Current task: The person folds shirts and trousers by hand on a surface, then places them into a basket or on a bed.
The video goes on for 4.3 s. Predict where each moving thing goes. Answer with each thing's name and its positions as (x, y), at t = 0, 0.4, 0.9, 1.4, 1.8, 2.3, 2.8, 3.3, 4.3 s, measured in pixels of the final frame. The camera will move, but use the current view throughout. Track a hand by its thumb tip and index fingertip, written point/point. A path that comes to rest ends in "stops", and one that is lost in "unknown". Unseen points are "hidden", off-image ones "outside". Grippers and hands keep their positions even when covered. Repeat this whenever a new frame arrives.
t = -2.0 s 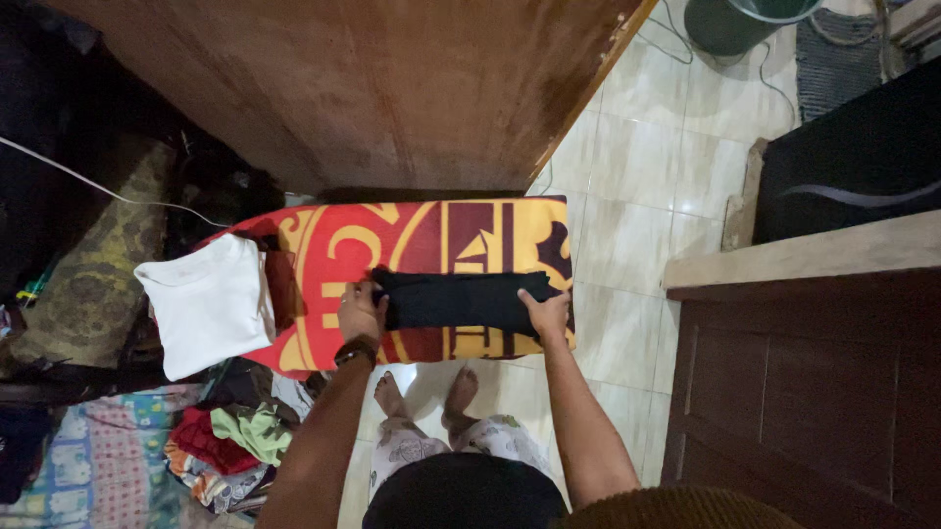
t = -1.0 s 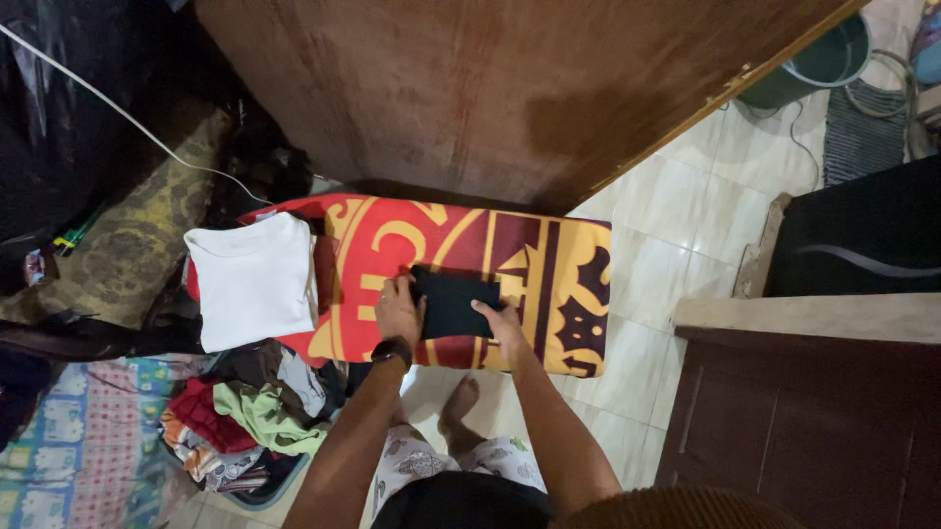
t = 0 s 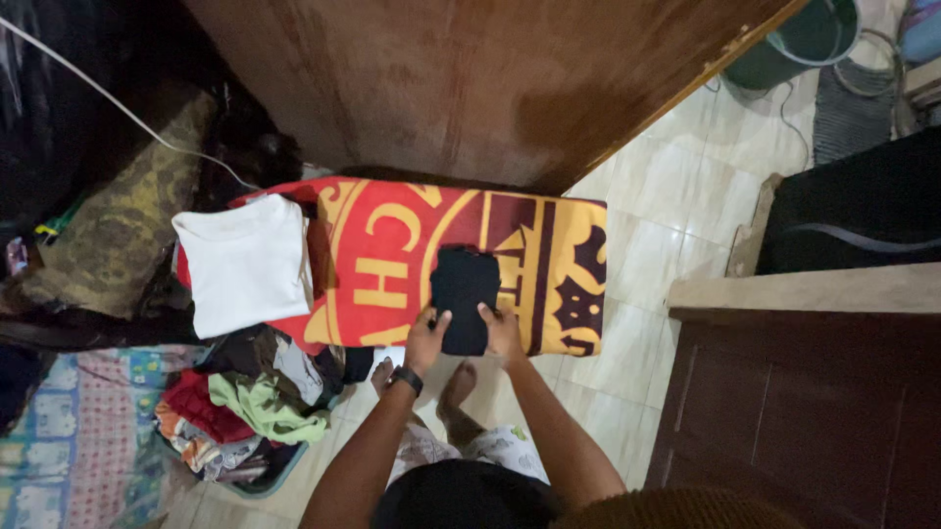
black shirt: (465, 298) (464, 301) (457, 290) (406, 287) (236, 230) (201, 241) (214, 244) (206, 246) (251, 231)
left hand: (447, 313)/(436, 314) (442, 316)/(426, 308) (448, 297)/(439, 270) (381, 290)/(372, 277) (166, 233)/(165, 225) (161, 223)/(139, 189) (180, 220)/(159, 186) (168, 224)/(142, 194) (215, 480)/(222, 466)
right hand: (481, 304)/(491, 303) (478, 313)/(494, 308) (446, 303)/(451, 274) (407, 279)/(412, 270) (233, 205)/(254, 183) (170, 220)/(168, 180) (175, 220)/(186, 182) (173, 223)/(185, 187) (251, 391)/(253, 376)

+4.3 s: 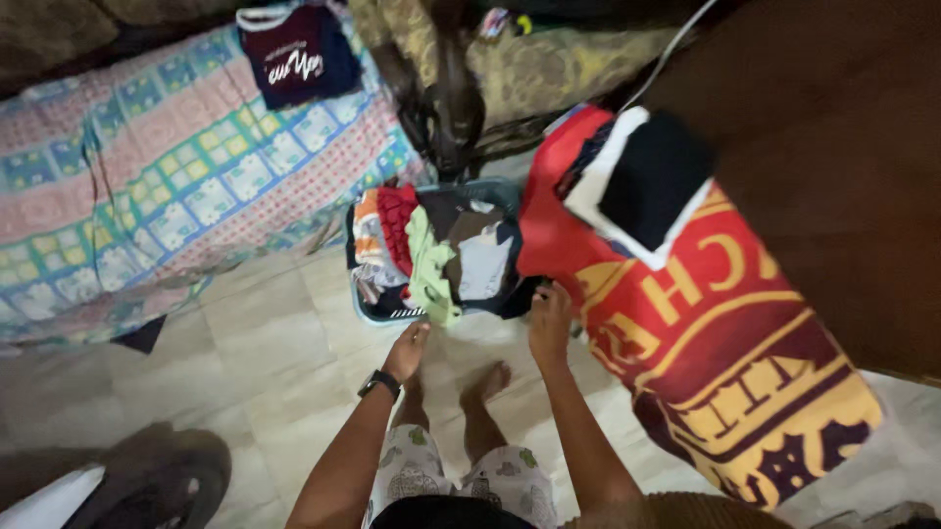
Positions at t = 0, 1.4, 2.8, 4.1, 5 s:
light grey airplane-print shirt: (482, 262) (426, 277) (636, 514) outside outside
left hand: (428, 323)/(429, 318) (408, 293)/(430, 301) (648, 479)/(680, 457) outside outside
right hand: (538, 297)/(543, 287) (415, 318)/(415, 314) outside outside outside

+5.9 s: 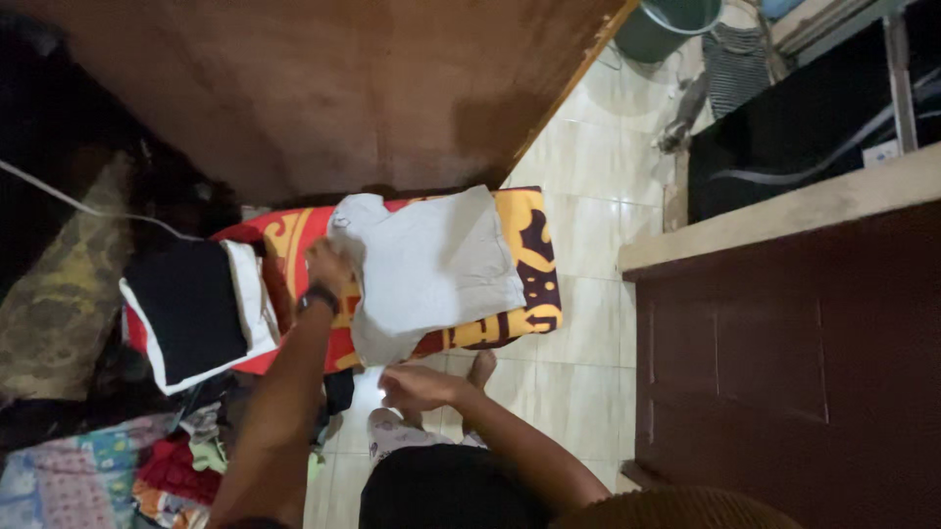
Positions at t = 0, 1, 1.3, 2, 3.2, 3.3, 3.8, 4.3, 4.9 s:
light grey airplane-print shirt: (429, 272) (426, 266) (422, 276) (393, 314) (423, 285) (429, 287) (452, 326) (461, 311) (477, 312)
left hand: (346, 251)/(342, 246) (373, 285)/(376, 285) (359, 285)/(364, 288) (280, 304)/(293, 292) (353, 335)/(349, 338) (358, 345)/(357, 348) (383, 392)/(377, 389) (399, 349)/(392, 341) (405, 310)/(380, 300)
right hand: (388, 406)/(385, 387) (485, 325)/(483, 301) (492, 289)/(479, 295) (491, 286)/(473, 281) (500, 323)/(504, 329) (508, 328)/(507, 340) (539, 364)/(548, 372) (552, 330)/(547, 327) (553, 290)/(555, 261)

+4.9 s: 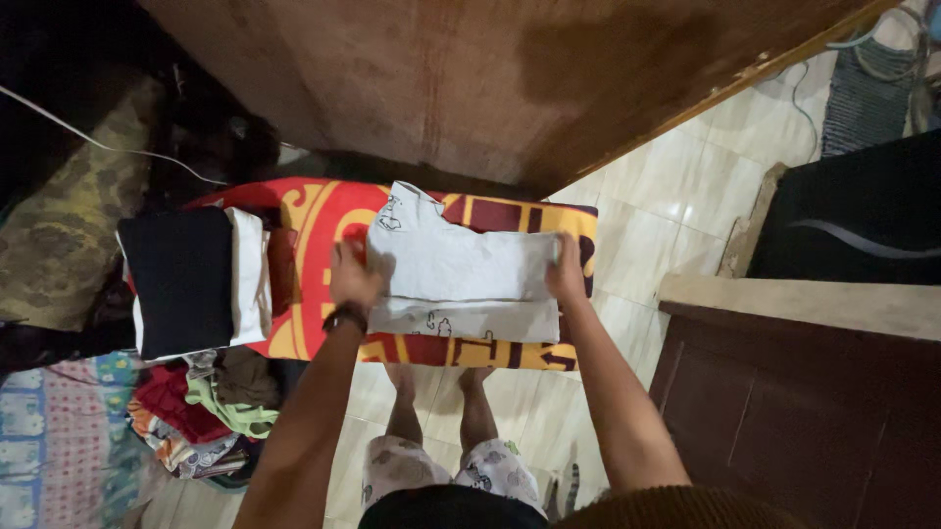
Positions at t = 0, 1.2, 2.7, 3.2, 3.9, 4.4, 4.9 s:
light grey airplane-print shirt: (463, 276) (420, 296) (399, 249) (439, 264) (424, 269) (236, 236) outside
left hand: (381, 263)/(355, 247) (343, 281)/(333, 272) (355, 243)/(382, 260) (400, 289)/(393, 288) (404, 273)/(390, 271) (204, 223)/(211, 197) outside
right hand: (552, 263)/(562, 231) (504, 286)/(514, 281) (389, 306)/(378, 286) (446, 312)/(460, 302) (447, 272)/(447, 275) (254, 242)/(253, 217) outside

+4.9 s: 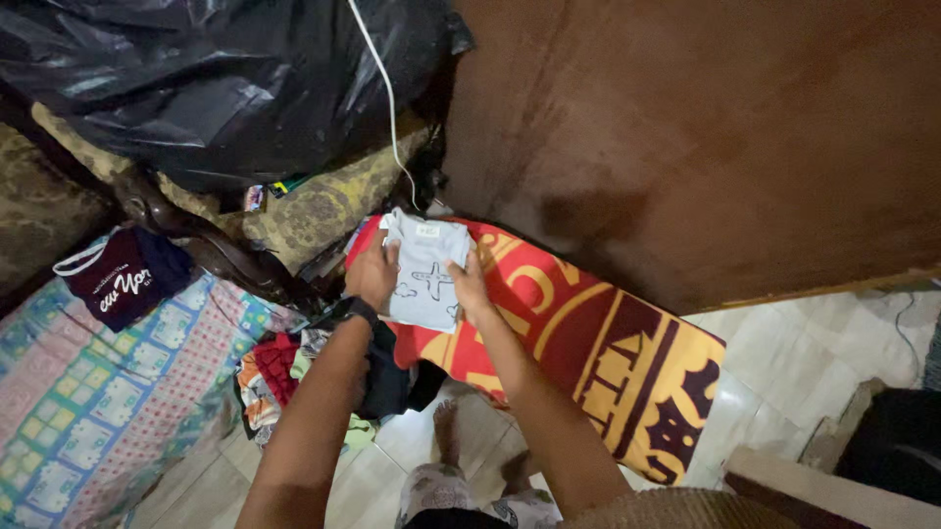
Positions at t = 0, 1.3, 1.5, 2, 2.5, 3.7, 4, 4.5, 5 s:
black shirt: hidden hidden hidden (379, 331) (330, 455) outside outside outside hidden
light grey airplane-print shirt: (428, 273) (426, 282) (403, 278) (367, 329) (329, 409) outside outside outside (29, 376)
stack of folded clothes with white shirt: (470, 267) (460, 278) (447, 271) (415, 310) (372, 395) outside outside outside (35, 347)
left hand: (398, 243)/(386, 230) (428, 249)/(402, 217) (400, 248)/(380, 221) (351, 319)/(349, 297) (295, 440)/(294, 407) outside outside outside outside
right hand: (449, 260)/(456, 246) (484, 258)/(461, 262) (484, 257)/(459, 262) (465, 269)/(439, 284) (412, 342)/(392, 366) outside outside outside (20, 330)/(14, 342)

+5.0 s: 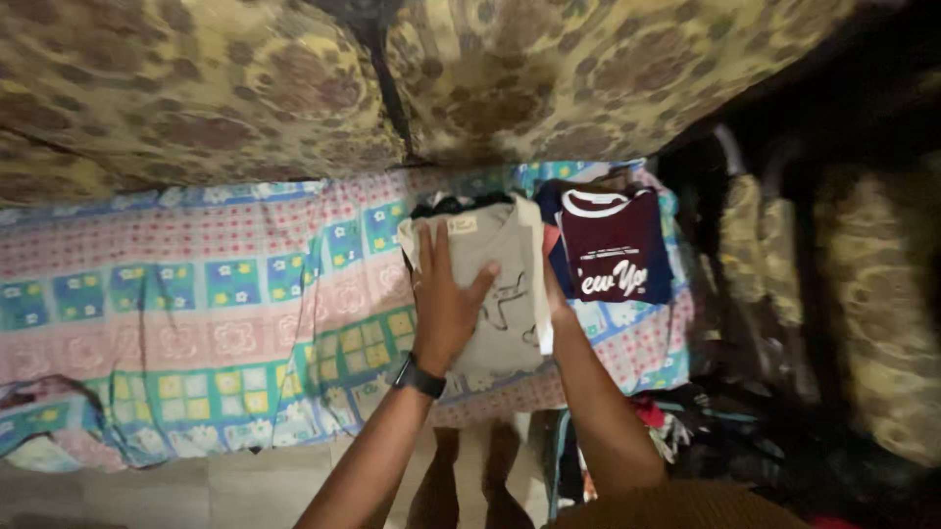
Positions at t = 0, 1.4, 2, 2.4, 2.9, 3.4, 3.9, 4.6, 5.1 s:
light grey airplane-print shirt: (485, 289) (617, 234) (579, 202) (585, 214) (612, 211) (594, 227) stops
stack of folded clothes with white shirt: (532, 279) (551, 204) (558, 228) (565, 247) (594, 256) (566, 265) stops
brown garment: hidden hidden hidden hidden (644, 525) (644, 525) (644, 525) (640, 503) outside
teal laundry basket of clothes: (617, 456) (617, 456) (617, 456) (617, 456) (632, 514) outside outside outside outside
left hand: (496, 273)/(441, 227) (641, 218)/(632, 173) (621, 197)/(608, 161) (625, 205)/(626, 172) (689, 313)/(689, 269) outside outside outside outside
right hand: (538, 253)/(514, 255) (719, 216)/(709, 206) (626, 195)/(632, 174) (622, 351)/(637, 332) outside outside outside outside outside

